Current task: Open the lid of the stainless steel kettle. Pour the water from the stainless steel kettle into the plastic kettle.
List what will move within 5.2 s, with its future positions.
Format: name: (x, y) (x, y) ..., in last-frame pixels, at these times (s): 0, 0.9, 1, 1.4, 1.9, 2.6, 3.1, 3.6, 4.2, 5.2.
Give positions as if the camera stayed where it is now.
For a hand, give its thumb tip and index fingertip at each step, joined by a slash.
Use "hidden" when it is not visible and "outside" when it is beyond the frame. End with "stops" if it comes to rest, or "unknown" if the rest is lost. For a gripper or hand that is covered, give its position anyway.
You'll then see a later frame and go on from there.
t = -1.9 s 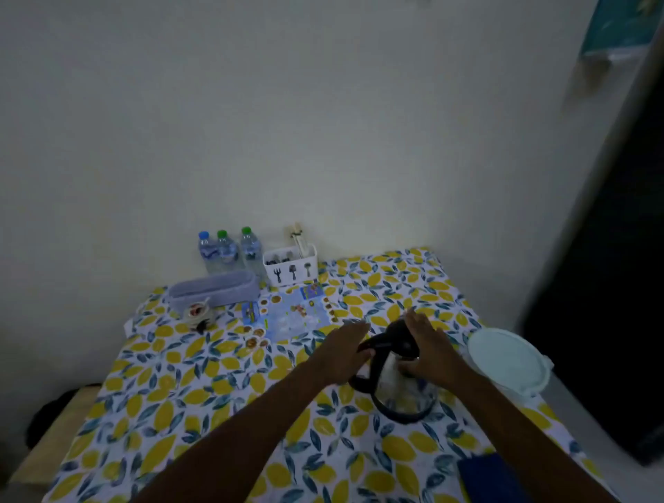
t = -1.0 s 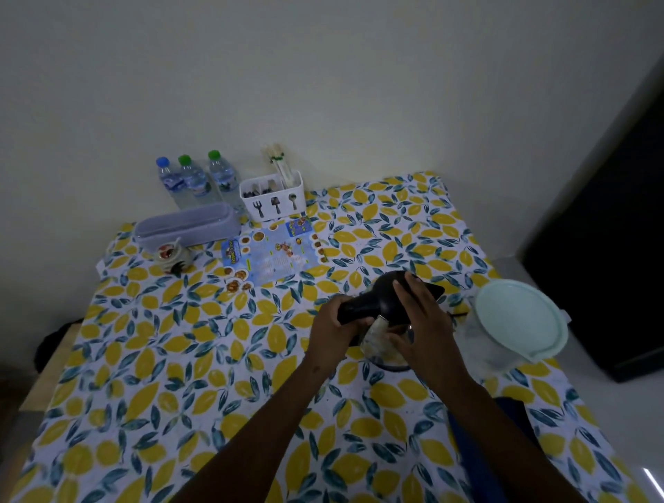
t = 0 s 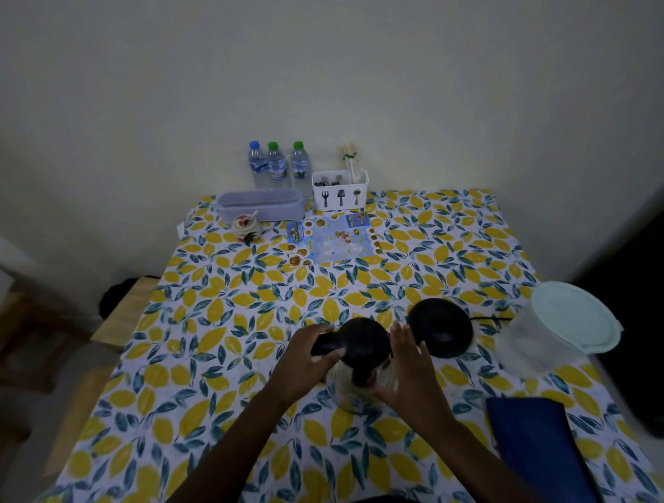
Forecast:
clear plastic pitcher with mint lid: (554, 331) (554, 331) (554, 331) (554, 331) (554, 331) (554, 331) (550, 330) (532, 336) (475, 325) (449, 317)
left hand: (349, 348)/(339, 327) (345, 322)/(343, 301) (321, 324)/(322, 307) (273, 336)/(280, 323) (384, 340)/(384, 310) (605, 340)/(582, 310) (600, 353)/(578, 316) (586, 360)/(562, 316) (529, 331)/(487, 288) (460, 327)/(420, 276)
right hand: (364, 383)/(393, 328) (370, 389)/(394, 332) (370, 390)/(394, 332) (370, 390)/(395, 332) (426, 398)/(449, 363) (628, 373)/(638, 363) (606, 314)/(591, 317) (584, 320)/(588, 325) (509, 280)/(512, 283) (444, 259)/(455, 253)

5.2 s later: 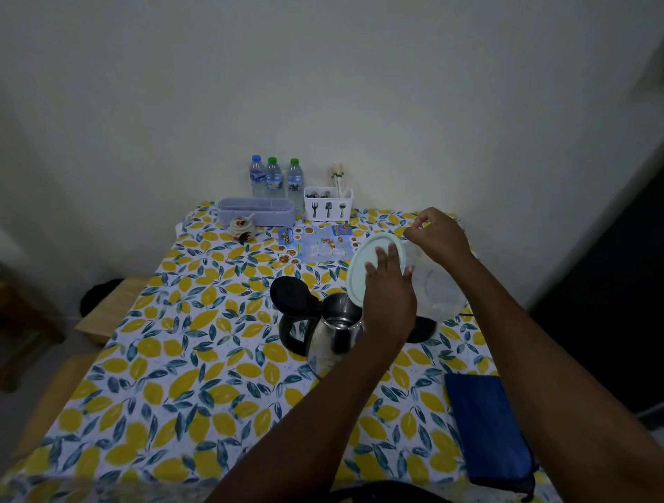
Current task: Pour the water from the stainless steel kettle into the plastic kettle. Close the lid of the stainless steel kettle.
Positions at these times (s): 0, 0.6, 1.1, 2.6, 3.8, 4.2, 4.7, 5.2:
clear plastic pitcher with mint lid: (409, 278) (409, 278) (406, 277) (403, 293) (492, 307) (499, 309) stops
left hand: (412, 265)/(388, 244) (409, 264)/(384, 244) (405, 259)/(381, 244) (420, 278)/(399, 260) (512, 327)/(510, 303) (519, 332)/(519, 307) (467, 333)/(470, 318) (353, 326)/(353, 310)
right hand: (406, 232)/(414, 230) (402, 231)/(411, 228) (399, 230)/(408, 228) (418, 253)/(424, 255) (538, 298)/(535, 301) (545, 300)/(542, 299) (497, 346)/(514, 324) (366, 362)/(391, 319)

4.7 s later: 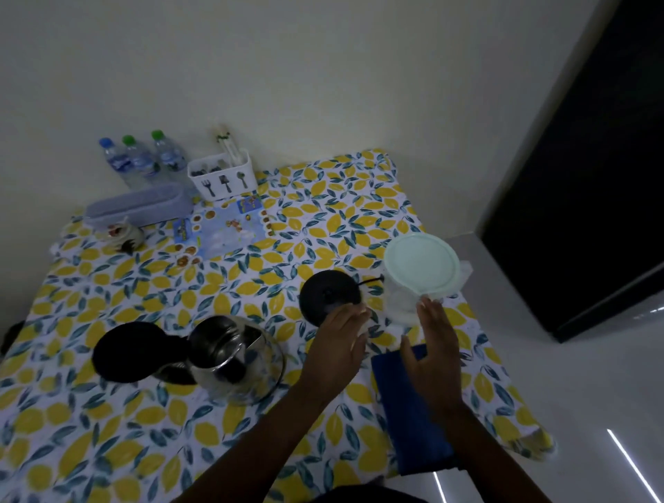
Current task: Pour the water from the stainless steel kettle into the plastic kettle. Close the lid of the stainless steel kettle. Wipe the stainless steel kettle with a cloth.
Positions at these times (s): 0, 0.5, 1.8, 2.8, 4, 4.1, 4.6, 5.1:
dark blue cloth: (415, 410) (415, 410) (415, 410) (418, 406) (291, 350) (282, 350) (271, 358) (232, 391)
left hand: (365, 331)/(369, 310) (212, 372)/(215, 347) (231, 353)/(223, 316) (359, 386)/(358, 359) (220, 343)/(215, 317) (220, 343)/(212, 314) (222, 340)/(216, 311) (219, 338)/(222, 310)
right hand: (405, 336)/(421, 304) (247, 403)/(273, 338) (240, 383)/(257, 324) (383, 398)/(407, 364) (273, 321)/(271, 307) (255, 320)/(251, 313) (263, 329)/(256, 336) (198, 397)/(257, 359)

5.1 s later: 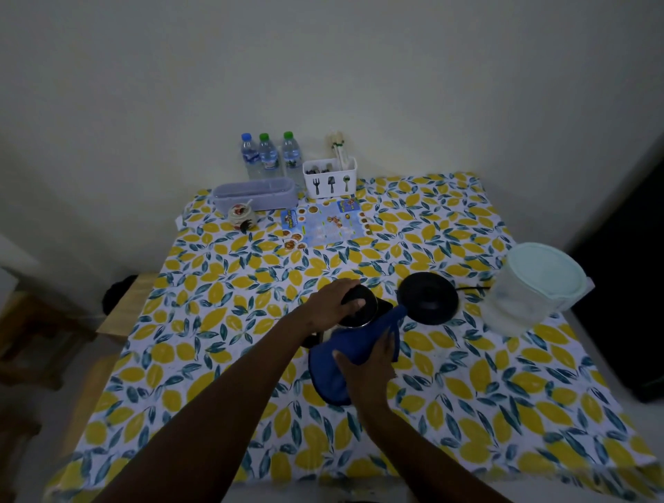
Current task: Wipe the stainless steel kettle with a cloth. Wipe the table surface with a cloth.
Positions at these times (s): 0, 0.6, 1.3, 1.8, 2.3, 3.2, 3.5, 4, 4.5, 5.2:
stainless steel kettle with black lid and handle: (350, 330) (352, 326) (350, 328) (351, 313) (323, 281) stops
dark blue cloth: (351, 357) (348, 356) (375, 374) (387, 348) (400, 334) (354, 353) (376, 368) (360, 389) (397, 343) (350, 366)
left hand: (364, 301)/(359, 281) (362, 302)/(357, 281) (330, 313)/(316, 308) (330, 301)/(314, 304) (305, 277)/(295, 286) (309, 393)/(295, 367) (309, 393)/(294, 367) (311, 407)/(295, 379) stops
right hand: (333, 351)/(381, 331) (335, 347)/(383, 330) (367, 367)/(391, 339) (385, 347)/(391, 317) (389, 350)/(394, 319) (341, 384)/(339, 364) (375, 398)/(365, 376) (358, 421)/(346, 400) (390, 347)/(389, 329) (341, 381)/(335, 363)

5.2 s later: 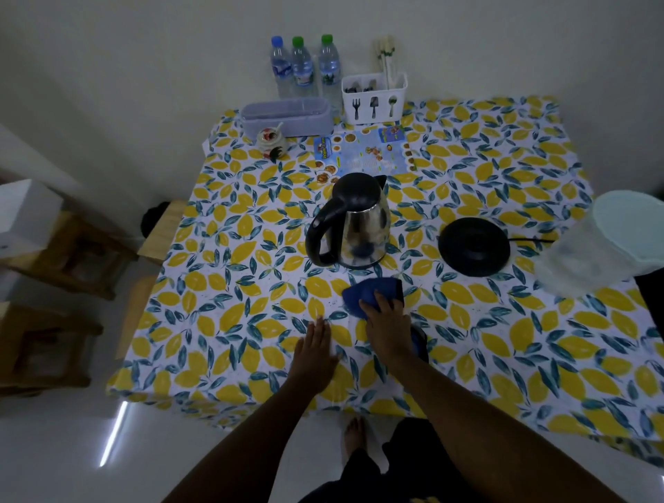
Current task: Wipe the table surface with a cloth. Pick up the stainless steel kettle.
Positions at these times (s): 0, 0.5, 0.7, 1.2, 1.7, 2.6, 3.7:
stainless steel kettle with black lid and handle: (357, 222) (357, 222) (357, 222) (357, 222) (357, 222) (356, 224) (491, 212)
dark blue cloth: (384, 314) (459, 355) (524, 354) (575, 357) (577, 356) hidden (546, 336)
left hand: (341, 351)/(325, 321) (375, 358)/(371, 325) (417, 360)/(413, 326) (481, 355)/(477, 321) (468, 336)/(457, 305) (336, 226)/(329, 226) (487, 190)/(465, 191)
right hand: (370, 325)/(365, 306) (443, 371)/(437, 348) (501, 355)/(497, 337) (519, 356)/(528, 337) (513, 336)/(508, 327) (351, 228)/(349, 175) (488, 209)/(526, 157)

